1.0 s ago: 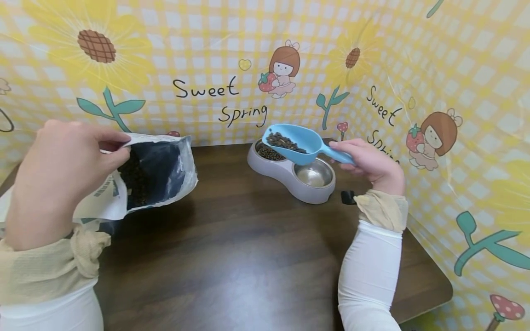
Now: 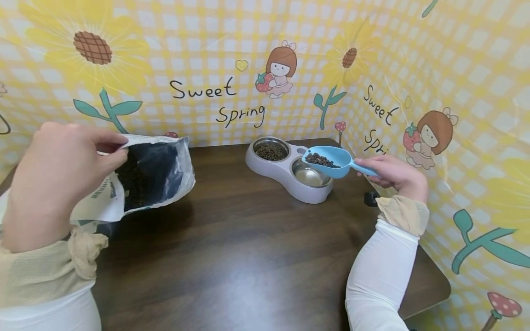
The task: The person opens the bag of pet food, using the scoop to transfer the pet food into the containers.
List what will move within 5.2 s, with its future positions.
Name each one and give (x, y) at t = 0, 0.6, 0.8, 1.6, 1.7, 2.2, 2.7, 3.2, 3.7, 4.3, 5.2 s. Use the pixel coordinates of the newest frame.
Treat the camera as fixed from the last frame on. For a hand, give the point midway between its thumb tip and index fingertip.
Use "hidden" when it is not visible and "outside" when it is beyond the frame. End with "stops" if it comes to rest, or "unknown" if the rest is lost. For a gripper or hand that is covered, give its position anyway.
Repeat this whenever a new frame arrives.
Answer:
light blue plastic scoop: (335, 163) (329, 169) (326, 170) (323, 169) (322, 169) (323, 169) (330, 167) (334, 167) (337, 166) (338, 164) (341, 163)
right hand: (348, 170) (340, 172) (340, 172) (336, 169) (336, 168) (336, 168) (341, 169) (343, 170) (343, 171) (344, 167) (346, 167)

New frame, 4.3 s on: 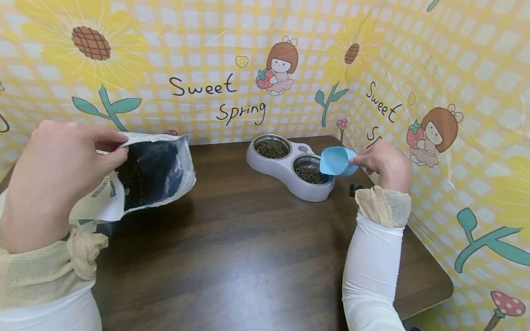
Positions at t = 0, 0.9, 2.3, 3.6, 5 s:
light blue plastic scoop: (340, 162) (343, 161) (211, 162) (145, 176) (145, 186)
right hand: (346, 165) (348, 165) (234, 172) (149, 186) (154, 189)

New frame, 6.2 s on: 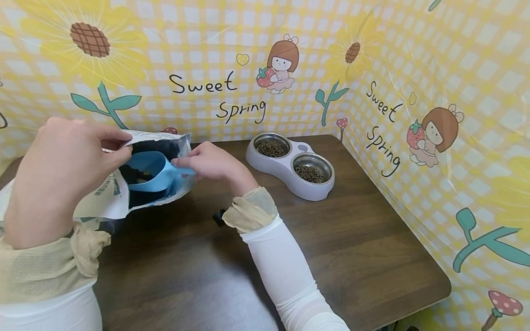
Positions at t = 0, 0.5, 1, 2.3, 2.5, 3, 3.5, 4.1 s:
light blue plastic scoop: (154, 171) (163, 168) (170, 165) (215, 156) (236, 152) (301, 149) (338, 157) (338, 166)
right hand: (179, 168) (190, 166) (196, 164) (241, 157) (260, 155) (318, 156) (350, 165) (350, 171)

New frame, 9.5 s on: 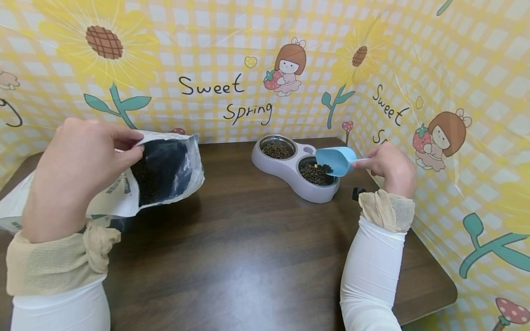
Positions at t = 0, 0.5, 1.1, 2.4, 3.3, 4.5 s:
light blue plastic scoop: (340, 162) (342, 160) (344, 157) (316, 131) (255, 152) (249, 162)
right hand: (348, 169) (351, 168) (351, 162) (324, 147) (260, 168) (254, 178)

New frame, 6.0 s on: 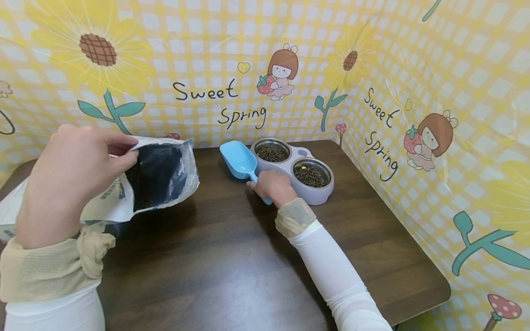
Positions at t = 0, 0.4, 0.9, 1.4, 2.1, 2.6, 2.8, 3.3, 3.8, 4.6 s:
teal and white pet food bag: (117, 188) (118, 187) (118, 187) (115, 187) (110, 188) (118, 185) (120, 182) (125, 176) (124, 169) (119, 163)
left hand: (128, 147) (128, 147) (128, 148) (125, 146) (109, 138) (108, 127) (103, 125) (118, 138) (107, 128) (82, 121)
right hand: (249, 189) (247, 176) (197, 183) (180, 173) (169, 175) (172, 156) (172, 149) (168, 125) (167, 115) (151, 110)

